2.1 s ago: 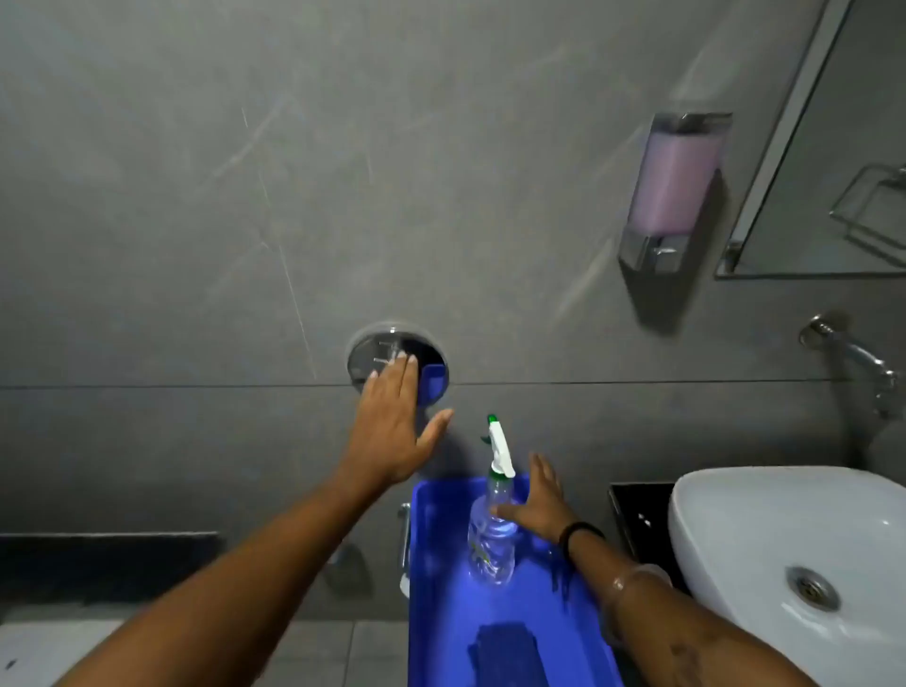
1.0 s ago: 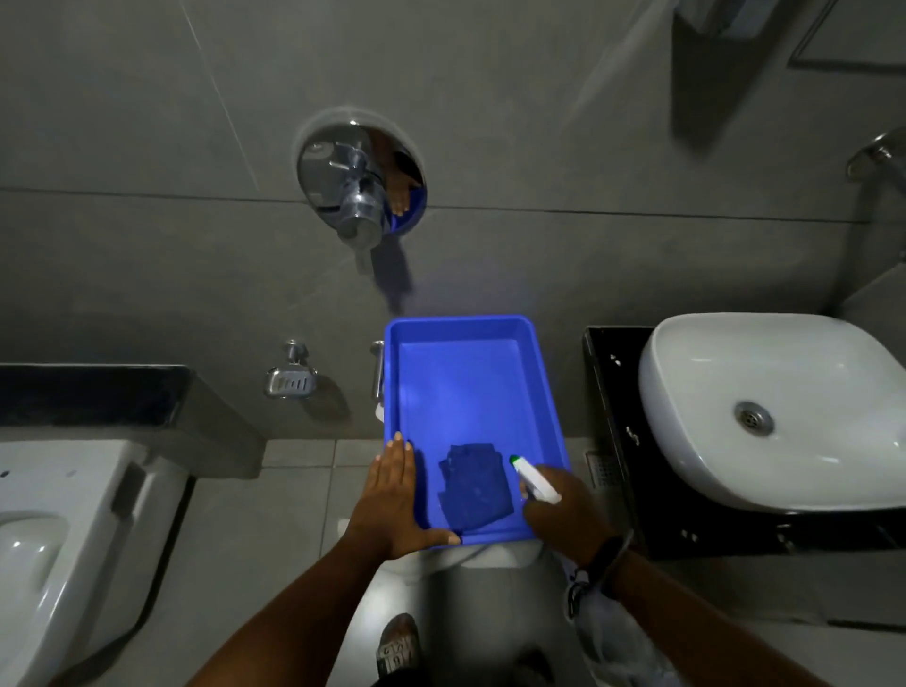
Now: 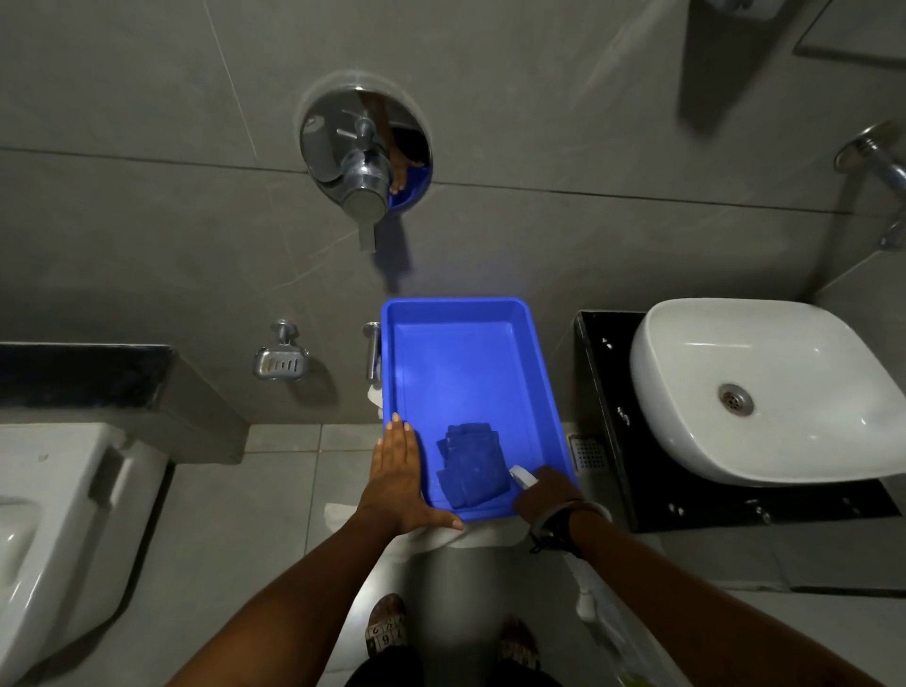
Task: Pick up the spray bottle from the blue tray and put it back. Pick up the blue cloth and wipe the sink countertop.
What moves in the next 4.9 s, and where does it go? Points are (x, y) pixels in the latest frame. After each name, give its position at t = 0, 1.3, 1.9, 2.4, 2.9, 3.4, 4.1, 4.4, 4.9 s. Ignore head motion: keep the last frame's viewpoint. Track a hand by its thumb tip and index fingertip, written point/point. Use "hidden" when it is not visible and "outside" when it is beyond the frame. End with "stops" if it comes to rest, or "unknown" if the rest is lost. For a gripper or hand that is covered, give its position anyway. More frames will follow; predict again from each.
clear spray bottle with white and green trigger: (595, 592) (470, 309) stops
blue cloth: (473, 465) (473, 465) (477, 448) (528, 439) (635, 456) (716, 511) (638, 378) (621, 310) (651, 434)
left hand: (468, 519)/(408, 423) (454, 512)/(408, 408) (471, 463)/(454, 463) (513, 440)/(506, 443) (601, 473)/(600, 468) (726, 597)/(697, 514) (649, 460)/(621, 386) (610, 380)/(608, 320) (646, 529)/(646, 441)
right hand: (518, 491)/(527, 486) (472, 259)/(475, 236) (482, 462)/(494, 460) (525, 448)/(527, 442) (697, 469)/(696, 471) (816, 450)/(814, 449) (781, 432)/(798, 429) stops

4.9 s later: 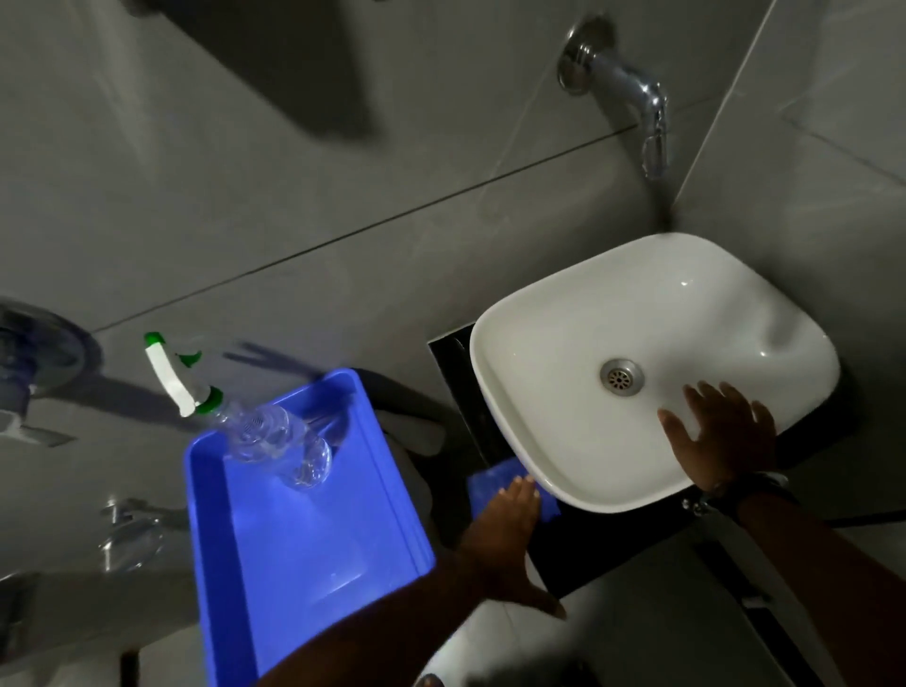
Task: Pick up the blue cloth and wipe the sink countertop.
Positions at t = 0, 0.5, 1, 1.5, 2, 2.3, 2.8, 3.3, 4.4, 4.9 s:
blue cloth: (510, 492) (552, 551) (441, 353) (438, 371) (576, 566) (611, 579) (753, 510) (823, 465) (535, 619) (304, 676)
left hand: (554, 601)/(529, 480) (606, 642)/(558, 531) (474, 391)/(463, 345) (467, 418)/(459, 367) outside/(608, 643) (596, 582)/(561, 499) (621, 480)/(539, 413) (626, 475)/(536, 412) (441, 590)/(423, 537) (323, 625)/(332, 616)
right hand: (665, 412)/(689, 392) (662, 412)/(689, 396) (663, 406)/(688, 387) (666, 411)/(693, 394) (686, 420)/(704, 398) (606, 613)/(610, 560) (698, 552)/(706, 494) (723, 484)/(752, 447) (510, 658)/(506, 666) (355, 571)/(309, 602)

